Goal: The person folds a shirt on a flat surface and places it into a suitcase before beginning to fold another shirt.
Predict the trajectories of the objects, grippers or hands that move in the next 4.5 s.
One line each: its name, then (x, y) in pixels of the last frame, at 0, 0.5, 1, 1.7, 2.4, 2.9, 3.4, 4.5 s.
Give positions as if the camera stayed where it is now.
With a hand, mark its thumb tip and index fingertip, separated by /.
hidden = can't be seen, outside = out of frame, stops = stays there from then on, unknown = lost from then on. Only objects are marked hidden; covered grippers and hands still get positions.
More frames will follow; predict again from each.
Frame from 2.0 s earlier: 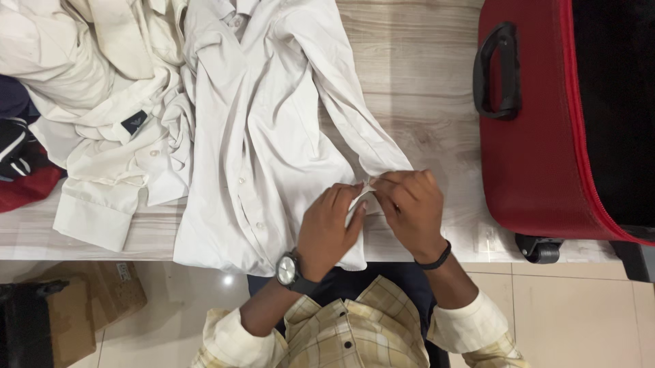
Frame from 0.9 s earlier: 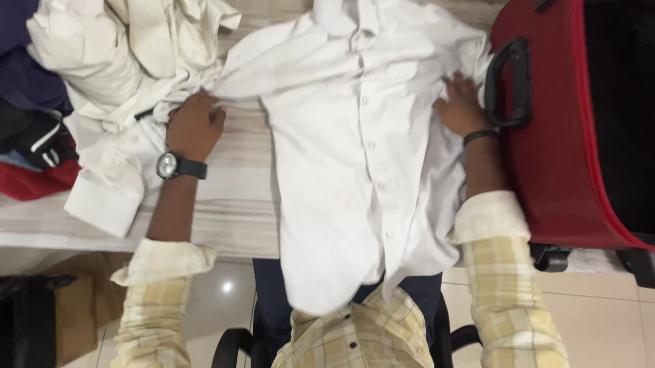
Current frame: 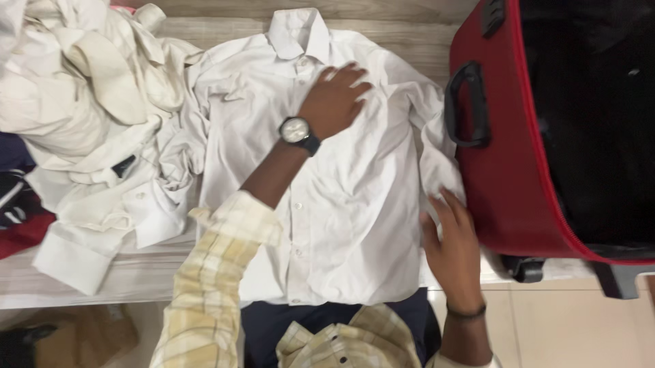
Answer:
white button-up shirt: (312, 164) (329, 160) (334, 166) (336, 164) (344, 160) (337, 162) stops
left hand: (361, 104)/(368, 88) (396, 124)/(394, 92) (366, 83)/(361, 84) (411, 42)/(414, 48) (392, 45)/(372, 35) (404, 49)/(384, 36) (422, 34)/(418, 46) (364, 50)/(355, 22)
right hand: (425, 216)/(430, 196) (464, 291)/(483, 276) (395, 345)/(374, 293) (408, 283)/(415, 276) (436, 278)/(448, 274) (486, 271)/(519, 268) (488, 303)/(487, 286) (411, 355)/(421, 347)

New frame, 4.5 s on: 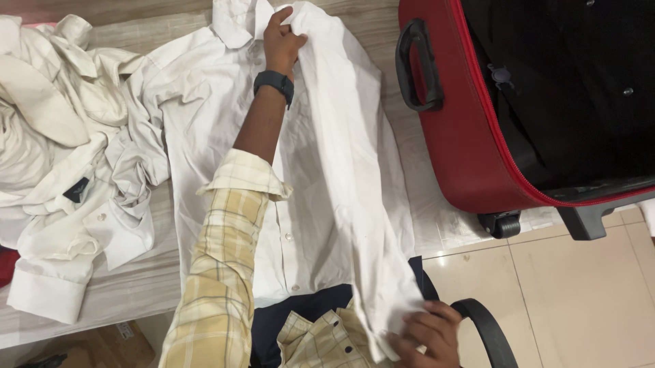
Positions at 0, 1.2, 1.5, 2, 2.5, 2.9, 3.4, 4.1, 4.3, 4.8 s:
white button-up shirt: (287, 158) (289, 158) (287, 148) (303, 157) (306, 154) (290, 157) (298, 153) (284, 146) (288, 146) (237, 162)
left hand: (302, 42)/(288, 14) (375, 63)/(361, 67) (370, 84)/(355, 58) (371, 82)/(371, 60) (141, 194)/(117, 174) (75, 189)/(61, 203) (188, 281)/(169, 271) (142, 281)/(119, 276) (147, 270)/(114, 249) (180, 342)/(190, 318)
right hand: (380, 343)/(387, 334) (394, 345)/(391, 331) (336, 227)/(347, 188) (360, 210)/(377, 176) (289, 173)/(290, 151) (202, 91)/(188, 60) (210, 74)/(196, 73) (185, 57)/(173, 44) (187, 55)/(176, 50) unknown

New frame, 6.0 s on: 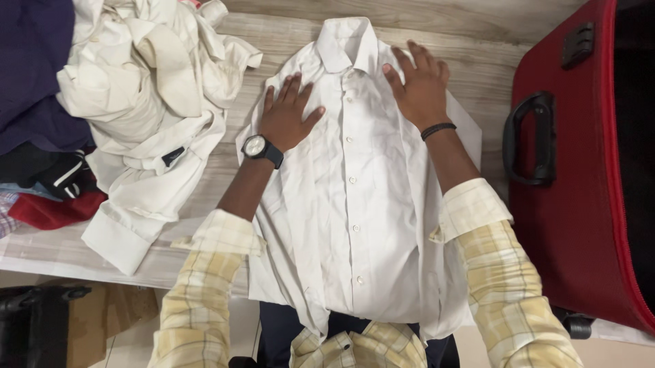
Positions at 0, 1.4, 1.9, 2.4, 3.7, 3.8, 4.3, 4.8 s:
white button-up shirt: (353, 179) (367, 182) (364, 138) (440, 50) (389, 173) (391, 154) (377, 123) (377, 123)
left hand: (314, 103)/(303, 74) (293, 98)/(269, 88) (273, 28)/(270, 21) (203, 106)/(200, 88) (319, 150)/(316, 139) (328, 95)/(324, 84) (342, 74)/(330, 46) (299, 162)/(293, 129)
right hand: (389, 74)/(398, 53) (449, 96)/(465, 108) (455, 24)/(465, 16) (610, 90)/(620, 61) (476, 171)/(482, 157) (496, 128)/(508, 117) (449, 82)/(472, 61) (434, 159)/(455, 133)

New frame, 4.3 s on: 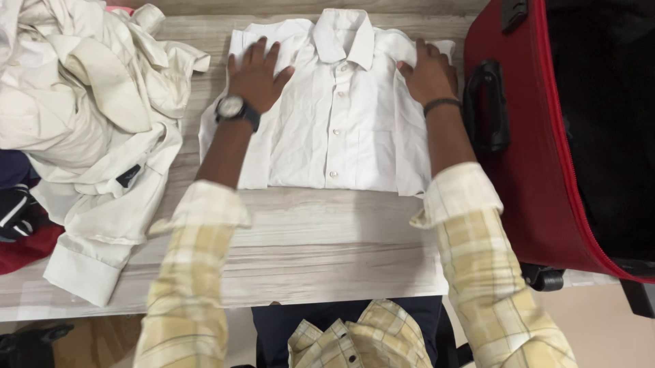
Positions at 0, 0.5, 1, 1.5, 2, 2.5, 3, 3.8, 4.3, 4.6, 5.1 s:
white button-up shirt: (336, 112) (330, 114) (334, 115) (325, 257) (318, 174) (318, 179) (321, 181) (308, 182) (335, 169) (340, 165) (310, 179)
left hand: (291, 67)/(275, 39) (257, 161)/(246, 128) (236, 183)/(245, 167) (126, 205)/(141, 187) (192, 83)/(194, 69) (191, 220)/(214, 204) (239, 183)/(222, 148) (329, 191)/(333, 166) (381, 212)/(369, 174) (400, 227)/(383, 190) (281, 226)/(266, 201)
right hand: (401, 63)/(421, 40) (392, 142)/(410, 114) (423, 188)/(416, 165) (548, 230)/(539, 216) (429, 84)/(422, 71) (438, 212)/(419, 186) (398, 153)/(414, 120) (412, 183)/(435, 160) (432, 150)/(447, 112) (310, 165)/(294, 120) (333, 184)/(348, 140)

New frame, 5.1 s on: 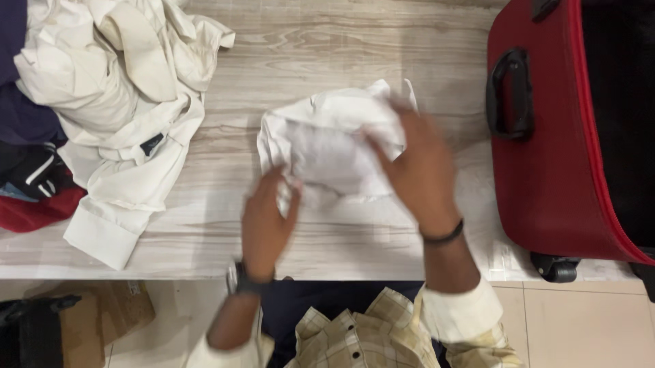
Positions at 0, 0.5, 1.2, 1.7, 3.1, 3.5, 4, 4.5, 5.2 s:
white button-up shirt: (338, 143) (342, 148) (569, 145) outside (607, 167) (630, 182) stops
crumpled cream shirt: (113, 59) (113, 59) (113, 59) (113, 59) (113, 59) (113, 59) (113, 59) (237, 133) (367, 46)
off-white shirt with black label: (125, 174) (125, 174) (125, 174) (125, 174) (125, 174) (125, 174) (186, 150) (259, 239) (157, 201)
left hand: (304, 192)/(290, 168) (310, 125)/(256, 98) (503, 39)/outside outside (643, 200)/outside (352, 116)/(359, 88) (258, 122)/(261, 95) (337, 230)/(349, 208) (132, 213)/(129, 198)
right hand: (360, 148)/(377, 107) (406, 136)/(422, 130) (621, 204)/(597, 151) outside (595, 214)/(575, 170) (600, 231)/(622, 172) (385, 224)/(383, 190) (313, 117)/(309, 90) (457, 55)/(453, 50)

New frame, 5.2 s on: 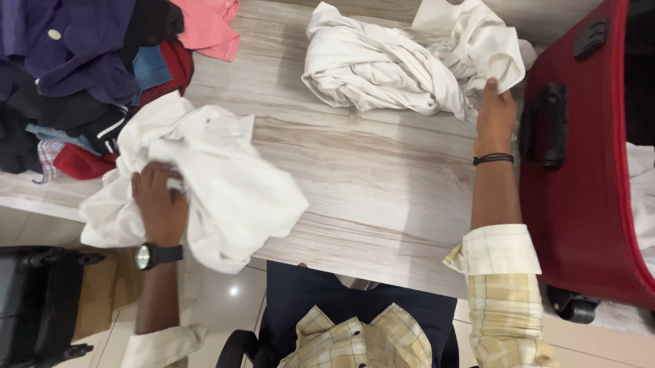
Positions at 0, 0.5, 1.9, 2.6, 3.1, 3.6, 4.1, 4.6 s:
crumpled cream shirt: (409, 66) (413, 72) (374, 152) (370, 158) (371, 167) (375, 167) (371, 167) (360, 137)
off-white shirt with black label: (194, 184) (187, 157) (215, 146) stops
left hand: (173, 190)/(174, 176) (259, 174)/(242, 145) (347, 78)/(345, 48) (337, 143)/(374, 106) (377, 137)/(391, 113) (363, 91)/(361, 79) (360, 85)/(361, 81) (344, 70)/(345, 68)
right hand: (494, 85)/(491, 80) (424, 126)/(443, 91) (376, 328)/(387, 274) (306, 294)/(306, 287) (438, 155)/(450, 141) (471, 107)/(510, 93) (477, 85)/(487, 85) (452, 34)/(463, 24)

